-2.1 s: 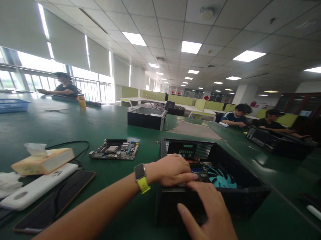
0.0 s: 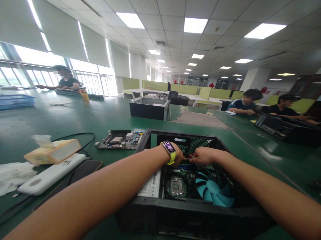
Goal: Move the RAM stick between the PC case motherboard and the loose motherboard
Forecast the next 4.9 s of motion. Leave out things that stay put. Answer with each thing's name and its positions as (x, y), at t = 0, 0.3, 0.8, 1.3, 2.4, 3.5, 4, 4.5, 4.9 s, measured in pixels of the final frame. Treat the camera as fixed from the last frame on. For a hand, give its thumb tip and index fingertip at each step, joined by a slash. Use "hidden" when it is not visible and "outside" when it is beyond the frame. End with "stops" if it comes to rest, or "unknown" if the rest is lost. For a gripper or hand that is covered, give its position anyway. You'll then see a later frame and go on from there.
black open PC case with teal fan: (190, 181) (190, 181) (190, 181) (190, 181) (190, 181) (190, 181) (194, 174) (200, 166) (236, 138)
bare motherboard with silver CPU: (120, 141) (120, 141) (120, 141) (120, 141) (120, 141) (120, 141) (120, 140) (121, 140) (133, 145)
left hand: (175, 167)/(175, 166) (173, 167)/(173, 166) (174, 170)/(174, 168) (174, 171)/(175, 169) (175, 172)/(175, 169) (169, 125)/(171, 122) (129, 145)/(124, 145) (128, 145)/(124, 145) (135, 152)/(134, 151)
right hand: (190, 161)/(198, 165) (189, 163)/(198, 167) (190, 166)/(197, 168) (190, 166)/(197, 167) (190, 170)/(196, 167) (185, 153)/(189, 156) unknown

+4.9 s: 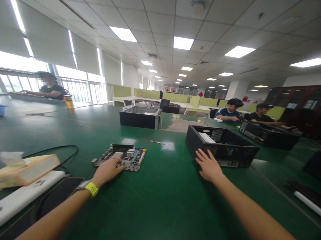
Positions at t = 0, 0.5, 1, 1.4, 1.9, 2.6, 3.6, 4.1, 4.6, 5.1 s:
bare motherboard with silver CPU: (122, 158) (175, 197) stops
left hand: (124, 166)/(122, 164) (184, 223)/(179, 213) (156, 181)/(157, 168) (157, 184)/(160, 171) (157, 184)/(160, 171) (158, 185)/(162, 173) stops
right hand: (202, 170)/(196, 159) (186, 176)/(189, 166) (183, 184)/(187, 171) (182, 184)/(188, 171) (182, 184)/(187, 171) (182, 184)/(187, 172) stops

